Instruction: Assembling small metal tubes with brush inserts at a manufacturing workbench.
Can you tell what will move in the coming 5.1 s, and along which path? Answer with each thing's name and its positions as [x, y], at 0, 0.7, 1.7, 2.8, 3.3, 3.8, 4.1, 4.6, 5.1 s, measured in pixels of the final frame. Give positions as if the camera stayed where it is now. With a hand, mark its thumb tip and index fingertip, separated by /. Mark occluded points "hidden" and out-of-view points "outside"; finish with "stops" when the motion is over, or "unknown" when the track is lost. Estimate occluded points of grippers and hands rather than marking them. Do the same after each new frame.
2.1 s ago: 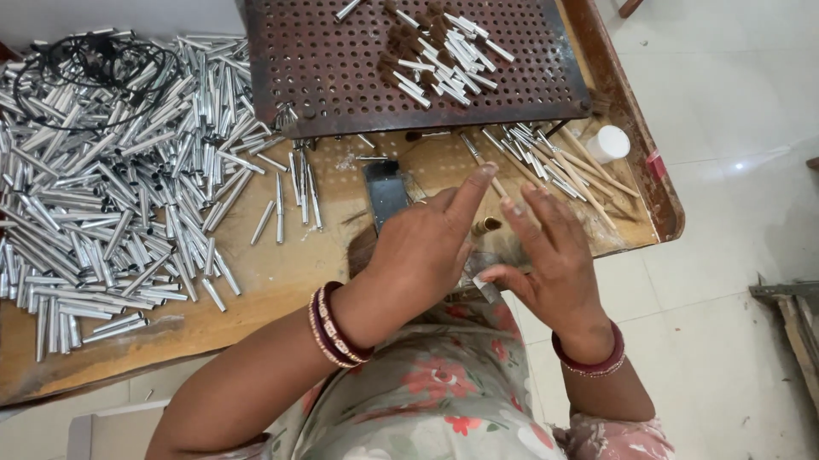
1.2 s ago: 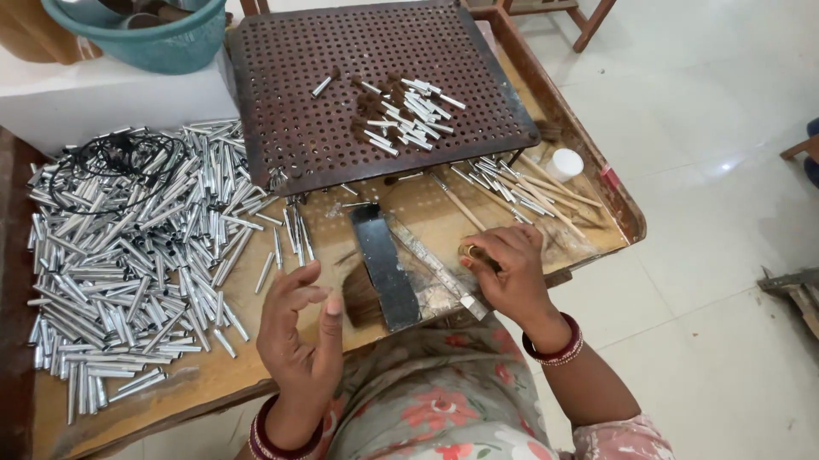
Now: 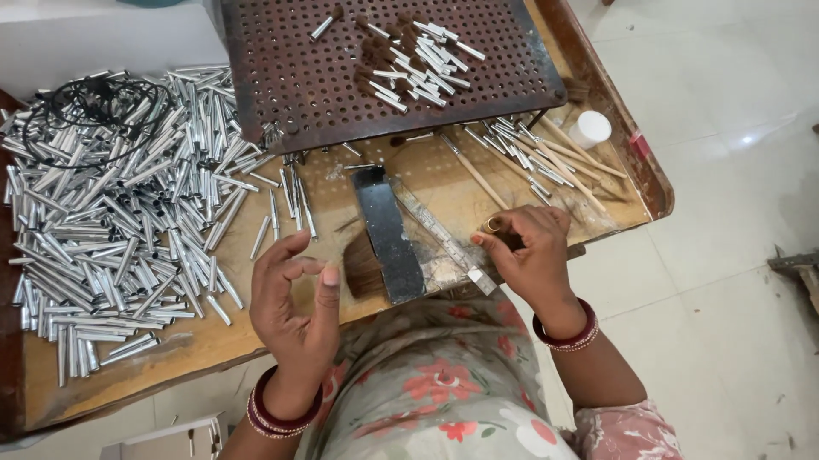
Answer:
small brass cup mould: [499, 227] [480, 230] [480, 230] [493, 225] [467, 238] [458, 241] [459, 231] [441, 237] [441, 237]
steel ruler with tape marker: [444, 239] [444, 239] [444, 239] [437, 238] [431, 250] [426, 254] stops
tuft of brown bristles: hidden [502, 236] [511, 263] hidden hidden hidden hidden [456, 229] [467, 279]
left hand: [332, 267]/[320, 265] [428, 288]/[412, 264] [443, 272]/[442, 284] [472, 303]/[475, 279] [465, 329]/[464, 316] [344, 282]/[308, 272] [337, 277]/[305, 266] [380, 283]/[361, 268] [452, 288]/[454, 283]
right hand: [474, 238]/[492, 227] [522, 229]/[520, 230] [528, 259]/[529, 258] [480, 235]/[493, 210] [445, 243]/[457, 224] [438, 249]/[453, 237] [440, 250]/[457, 228] [460, 220]/[471, 218] [489, 278]/[482, 271]

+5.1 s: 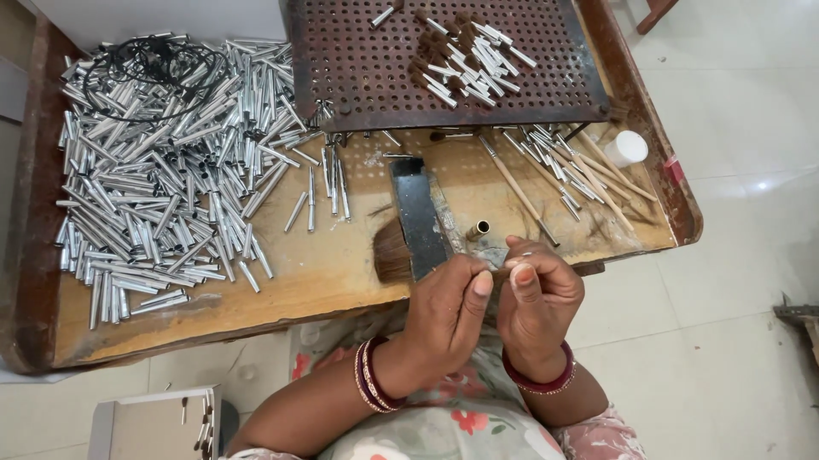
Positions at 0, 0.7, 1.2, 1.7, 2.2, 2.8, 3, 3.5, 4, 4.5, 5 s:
wooden push stick with metal tip: [518, 192] [518, 192] [518, 192] [518, 192] [518, 192] [518, 192] [518, 192] [518, 192] [518, 192] [458, 293] [455, 281]
silver metal tube: [296, 212] [296, 212] [377, 250] [471, 294] [466, 304] [452, 304] [451, 307] [481, 295] [398, 277] [367, 256] [377, 266]
tuft of brown bristles: [500, 272] [496, 283] [501, 273] [488, 292] [477, 301] [474, 302] hidden hidden hidden hidden [360, 255]
left hand: [486, 279]/[487, 275] [439, 268]/[447, 262] [282, 215]/[274, 198] [450, 303]/[463, 284] [455, 308]/[460, 290] [450, 306]/[447, 294] [454, 311]/[445, 294] [398, 295]/[409, 285] [409, 283]/[404, 272] [370, 259]/[372, 252] [384, 270]/[383, 267]
right hand: [522, 273]/[514, 267] [510, 284]/[517, 273] [516, 264]/[517, 265] [502, 289]/[496, 280] [474, 307]/[486, 291] [481, 329]/[491, 281] [476, 387]/[477, 278] [500, 284]/[500, 278] [473, 222]/[480, 207] [477, 299]/[491, 295] [472, 286]/[482, 275]

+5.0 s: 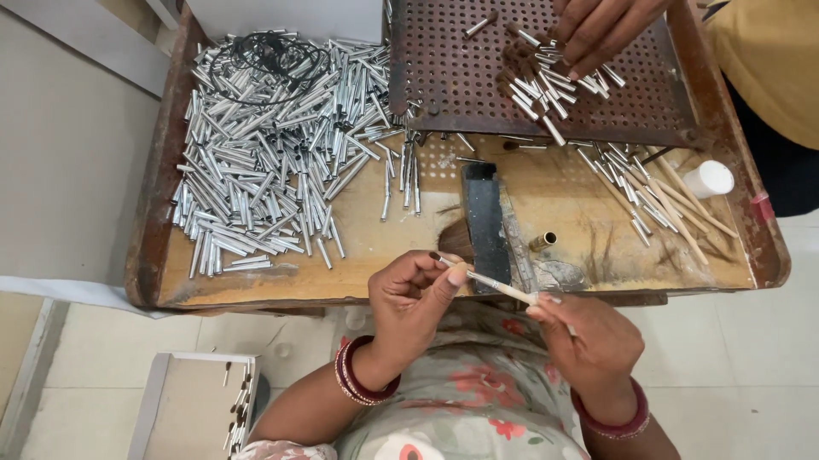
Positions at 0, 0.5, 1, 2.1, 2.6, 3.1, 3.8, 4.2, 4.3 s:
steel ruler with tape marker: [520, 253] [520, 253] [520, 253] [520, 253] [543, 257] [541, 240] stops
wooden push stick with metal tip: [522, 296] [595, 217] stops
silver metal tube: [456, 267] [518, 334] [509, 337] [586, 330] [574, 352] [558, 355] hidden hidden hidden
tuft of brown bristles: [435, 256] [504, 323] hidden [582, 310] [563, 333] [547, 337] hidden hidden hidden
left hand: [456, 273]/[454, 271] [515, 339]/[519, 323] [487, 312]/[489, 316] [522, 367]/[518, 339] [506, 356]/[512, 344] [541, 355]/[546, 344] [457, 250]/[453, 213] [486, 314]/[480, 232] [501, 316]/[465, 219]
right hand: [536, 305]/[549, 296] [515, 346]/[528, 325] [508, 348]/[519, 334] [583, 337]/[598, 333] [580, 357]/[577, 347] [563, 358]/[582, 359] [591, 121]/[611, 101] [512, 289]/[516, 268] [503, 291]/[511, 267]

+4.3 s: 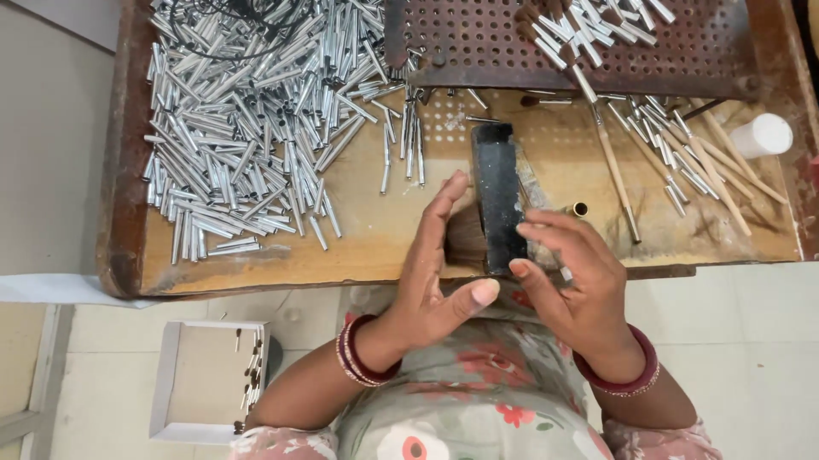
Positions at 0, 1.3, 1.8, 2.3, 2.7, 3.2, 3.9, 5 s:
small brass cup mould: [573, 211] [573, 211] [573, 211] [573, 211] [585, 217] [594, 217] [599, 227] [603, 220]
tuft of brown bristles: hidden [469, 256] [511, 279] [573, 276] [590, 217] hidden hidden hidden
left hand: [504, 301]/[466, 186] [465, 268]/[461, 248] [499, 287]/[492, 281] [469, 261]/[473, 278] [576, 239]/[592, 148] [570, 236]/[609, 154] [433, 216]/[422, 214] [433, 218]/[415, 196]
right hand: [509, 264]/[519, 237] [480, 249]/[488, 248] [519, 291]/[532, 278] [582, 277]/[585, 270] [611, 209]/[607, 207] [571, 261]/[614, 187] [557, 228]/[582, 211] [560, 217]/[591, 206]

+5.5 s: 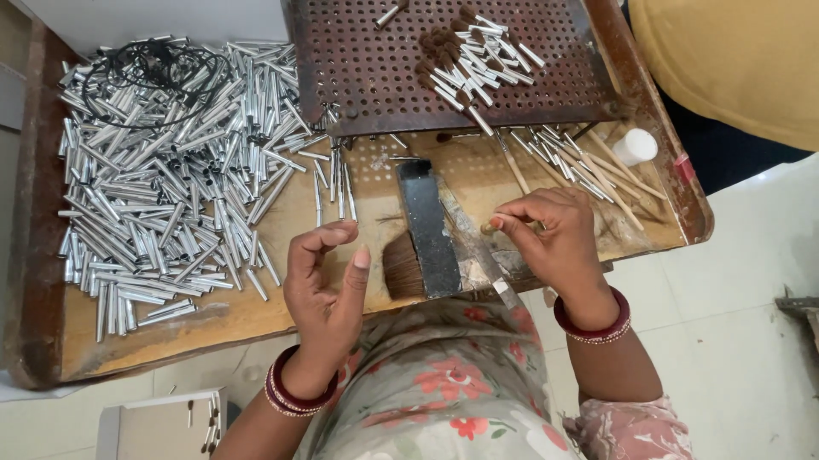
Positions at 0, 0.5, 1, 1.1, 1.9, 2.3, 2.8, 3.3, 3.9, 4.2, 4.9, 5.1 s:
silver metal tube: hidden hidden hidden hidden hidden [432, 262] [467, 306] [463, 309] [451, 308] [453, 312] [414, 287] [380, 275]
tuft of brown bristles: [495, 224] [504, 274] [476, 280] [474, 286] [509, 276] [498, 288] [483, 309] [477, 310] [473, 308] hidden hidden hidden
left hand: [363, 253]/[344, 236] [476, 281]/[473, 255] [473, 289]/[470, 296] [468, 291]/[469, 300] [269, 194]/[258, 180] [425, 259]/[425, 253] [443, 307]/[451, 289] [445, 313]/[449, 294] [430, 309]/[436, 303] [441, 314]/[438, 306] [422, 298]/[422, 282] [384, 278]/[381, 269]
right hand: [491, 221]/[500, 218] [536, 273]/[527, 267] [485, 311]/[489, 274] [470, 306]/[480, 280] [522, 273]/[526, 266] [508, 283]/[509, 275] [498, 299]/[493, 294] [486, 306]/[485, 298] [491, 354]/[491, 282] [486, 375]/[495, 275] [519, 201]/[530, 191] [537, 196]/[545, 195]

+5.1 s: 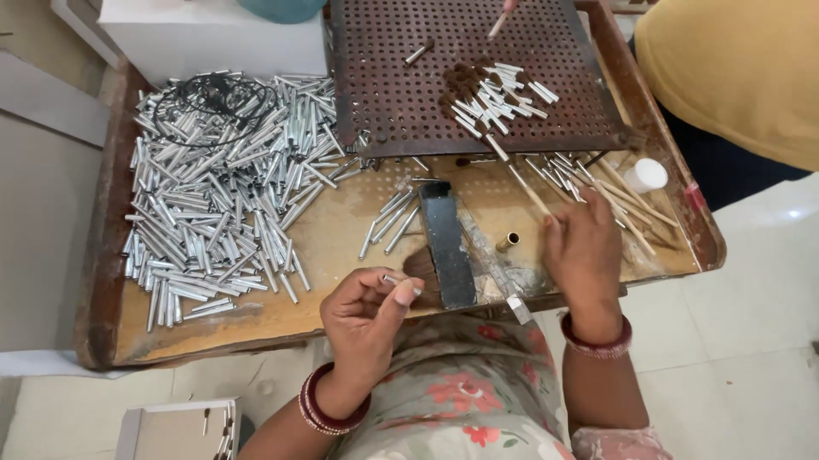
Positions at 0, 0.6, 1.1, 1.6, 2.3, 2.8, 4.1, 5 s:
wooden push stick with metal tip: [536, 202] [472, 303] [544, 209] stops
silver metal tube: [401, 285] [408, 277] [452, 307] [474, 334] [473, 334] [493, 339] [510, 333] hidden
tuft of brown bristles: hidden [387, 269] [438, 302] hidden hidden [485, 325] [509, 316] hidden
left hand: [404, 288]/[401, 280] [408, 281]/[407, 273] [453, 310]/[450, 301] [452, 325]/[456, 323] [445, 312]/[454, 317] [488, 349]/[490, 345] [508, 342]/[506, 339] [439, 324]/[404, 242]
right hand: [552, 217]/[560, 217] [498, 310]/[509, 304] [488, 317]/[496, 284] [479, 344]/[484, 325] [478, 345]/[486, 330] [494, 360]/[511, 344] [501, 371]/[503, 355] [459, 310]/[466, 289]

